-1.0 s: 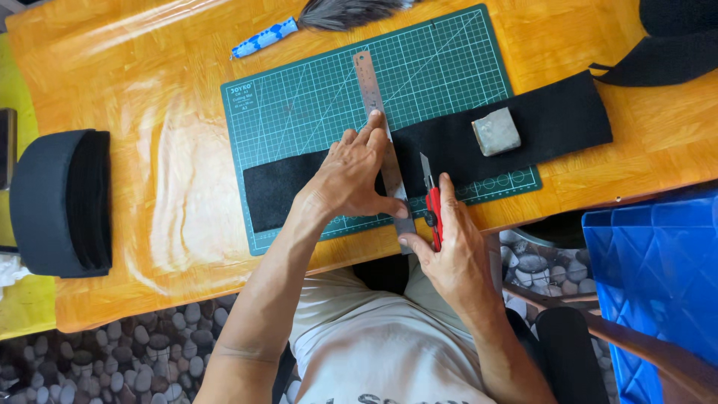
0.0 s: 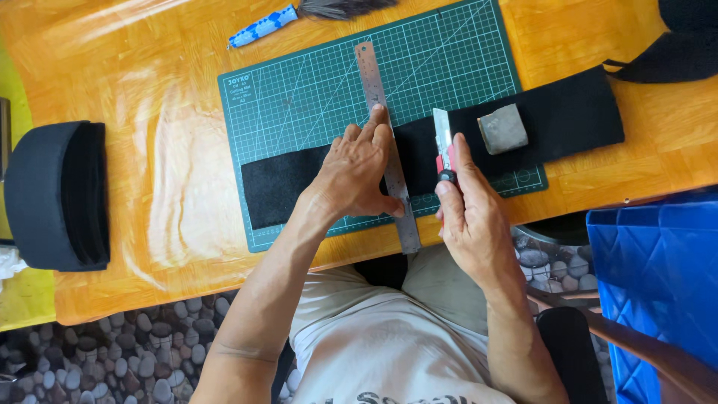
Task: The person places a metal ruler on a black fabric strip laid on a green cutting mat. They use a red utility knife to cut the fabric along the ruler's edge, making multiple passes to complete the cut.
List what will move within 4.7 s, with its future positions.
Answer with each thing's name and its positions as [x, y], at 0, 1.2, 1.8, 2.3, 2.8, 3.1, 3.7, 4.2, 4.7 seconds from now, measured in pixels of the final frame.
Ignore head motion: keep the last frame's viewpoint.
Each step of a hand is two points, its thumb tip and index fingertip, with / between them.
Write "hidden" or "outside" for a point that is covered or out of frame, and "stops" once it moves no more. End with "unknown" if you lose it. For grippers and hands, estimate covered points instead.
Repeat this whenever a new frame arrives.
red utility knife: [445, 166] [414, 168] [433, 193] stops
right hand: [443, 182]/[456, 136] [408, 184]/[413, 141] [405, 228]/[439, 153] [405, 237]/[435, 157] [406, 242]/[436, 158] stops

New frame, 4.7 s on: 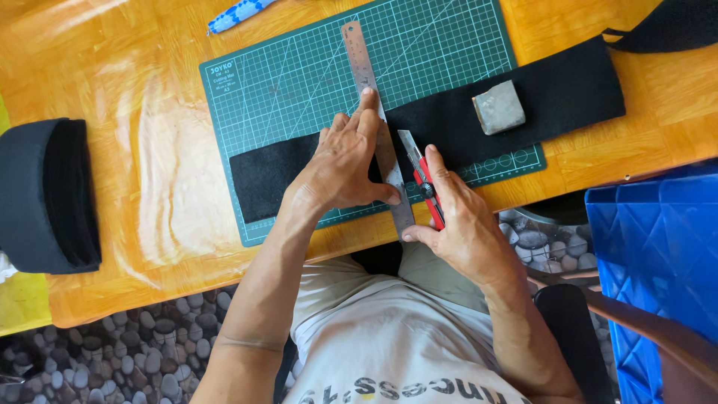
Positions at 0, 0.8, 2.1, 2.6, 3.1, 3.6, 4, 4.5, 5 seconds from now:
red utility knife: [424, 182] [423, 182] [433, 182] [507, 202] [508, 200] [429, 164] [404, 157] [400, 159] hidden
right hand: [400, 235]/[425, 141] [397, 238]/[423, 138] [404, 230]/[438, 144] [467, 202]/[507, 187] [472, 199]/[520, 170] [417, 172]/[434, 117] [399, 175]/[403, 123] [396, 178]/[400, 127] [394, 187]/[396, 124]

